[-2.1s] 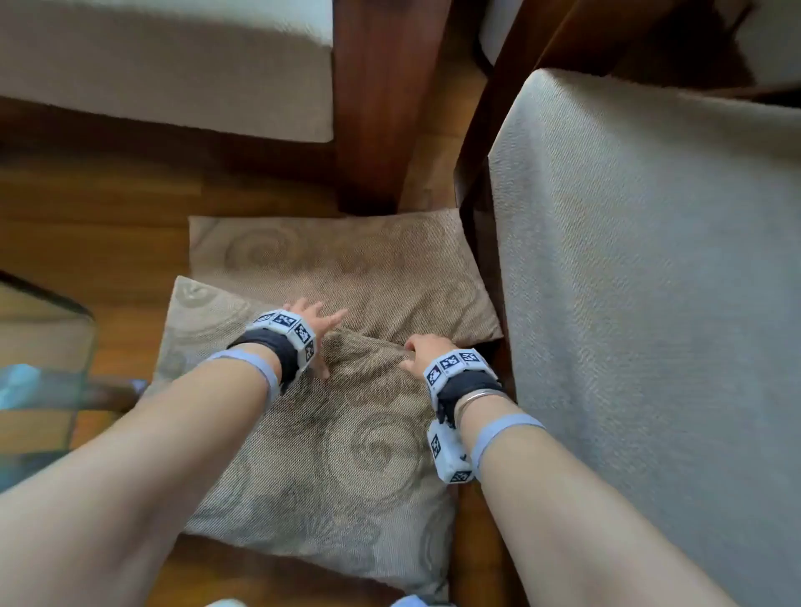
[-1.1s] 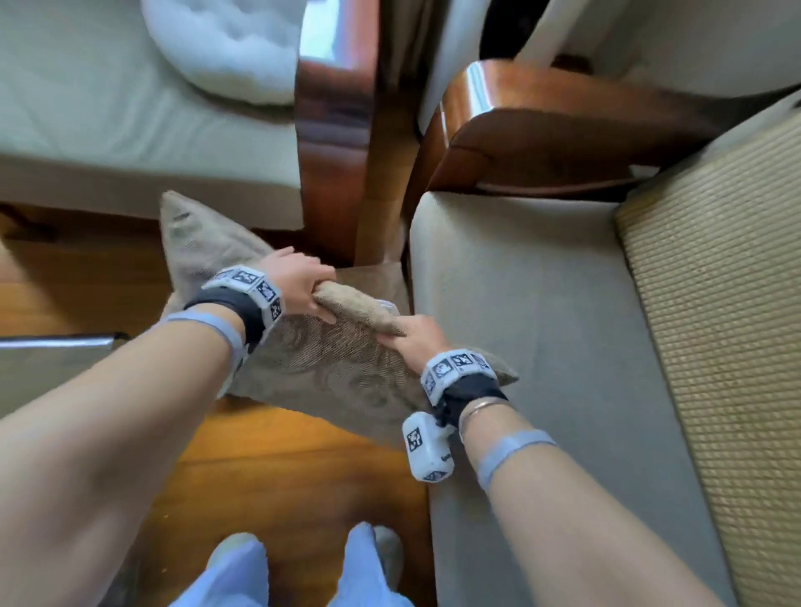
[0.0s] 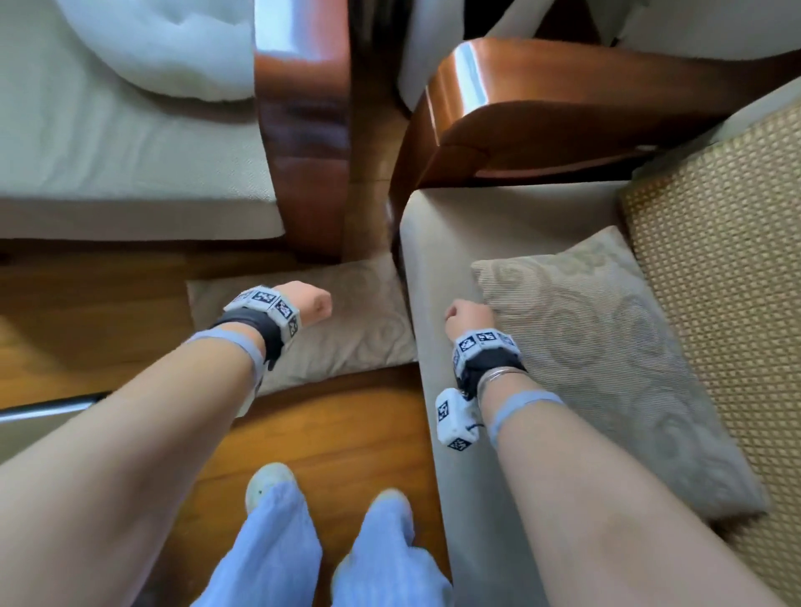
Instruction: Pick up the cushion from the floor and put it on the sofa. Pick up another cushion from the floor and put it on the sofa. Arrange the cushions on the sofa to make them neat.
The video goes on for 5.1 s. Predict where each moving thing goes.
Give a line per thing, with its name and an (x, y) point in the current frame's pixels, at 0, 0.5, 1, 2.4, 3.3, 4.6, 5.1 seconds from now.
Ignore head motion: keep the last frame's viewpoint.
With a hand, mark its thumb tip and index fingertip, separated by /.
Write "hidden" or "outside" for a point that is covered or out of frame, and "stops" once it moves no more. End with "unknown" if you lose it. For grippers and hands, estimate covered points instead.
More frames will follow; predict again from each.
beige swirl-patterned cushion: (613, 369) (613, 369) (613, 369) (613, 369) (613, 369) (516, 387) (648, 389)
tan cushion with faint swirls: (313, 328) (313, 328) (300, 316) outside outside stops
left hand: (325, 311)/(323, 317) (281, 345)/(281, 328) (289, 331)/(284, 324) outside (758, 469)/(739, 460) (704, 330)/(694, 322) outside
right hand: (458, 320)/(446, 322) (388, 327)/(394, 326) (364, 320)/(391, 312) outside outside outside/(795, 485) outside

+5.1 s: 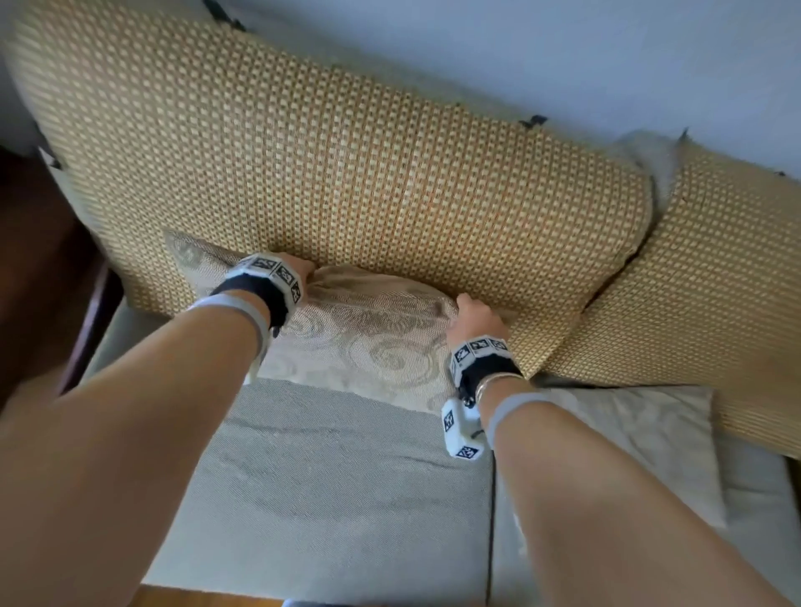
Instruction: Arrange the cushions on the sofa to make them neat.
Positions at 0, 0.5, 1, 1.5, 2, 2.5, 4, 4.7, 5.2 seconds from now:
beige swirl-patterned cushion: (344, 335) (344, 351) (347, 340) (336, 337) (310, 347) stops
tan cushion with faint swirls: (632, 451) (632, 451) (632, 451) (632, 451) (632, 451) (632, 451) (712, 421) (697, 395) (693, 392)
left hand: (304, 298)/(304, 290) (296, 303)/(307, 284) (313, 307)/(326, 271) (376, 314)/(379, 281) (493, 344)/(491, 344) (599, 414)/(584, 397) (690, 407)/(690, 381) (669, 363)/(667, 351) (667, 366)/(666, 338)
right hand: (460, 322)/(459, 310) (435, 334)/(437, 316) (432, 327)/(435, 294) (440, 313)/(447, 300) (573, 389)/(570, 378) (691, 478)/(670, 427) (769, 417)/(759, 415) (769, 385)/(750, 382) (768, 383)/(754, 376)

